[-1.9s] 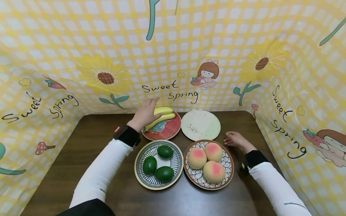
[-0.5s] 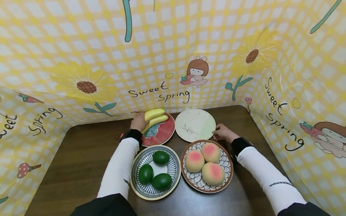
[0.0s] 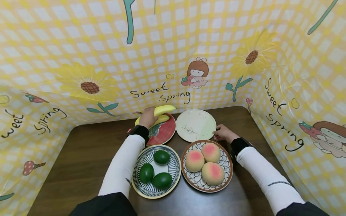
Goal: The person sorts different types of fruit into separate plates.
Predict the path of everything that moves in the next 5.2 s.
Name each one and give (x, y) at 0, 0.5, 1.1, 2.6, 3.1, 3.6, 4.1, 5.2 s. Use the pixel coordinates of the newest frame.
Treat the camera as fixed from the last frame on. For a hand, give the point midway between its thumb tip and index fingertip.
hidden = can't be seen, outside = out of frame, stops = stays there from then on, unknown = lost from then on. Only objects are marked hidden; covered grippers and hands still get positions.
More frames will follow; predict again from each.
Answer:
yellow banana: (161, 110) (179, 109) (191, 112) (206, 126) (203, 127) stops
left hand: (151, 112) (169, 111) (181, 117) (196, 126) (193, 122) (170, 106) (144, 117) (151, 127)

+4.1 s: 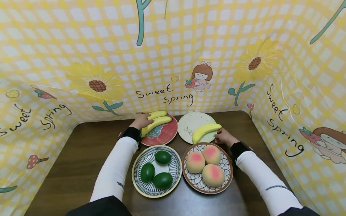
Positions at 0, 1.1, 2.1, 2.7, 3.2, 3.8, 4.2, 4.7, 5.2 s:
yellow banana: (156, 123) (163, 122) (183, 113) (200, 119) (203, 122) (201, 122) (198, 125) stops
left hand: (147, 117) (154, 128) (173, 120) (189, 121) (192, 122) (192, 121) (188, 109) (153, 105) (147, 119)

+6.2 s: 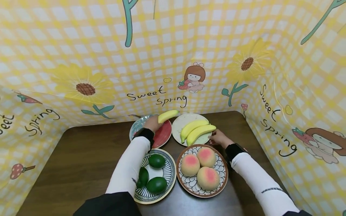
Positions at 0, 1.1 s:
yellow banana: (165, 116) (189, 118)
left hand: (156, 122) (179, 119)

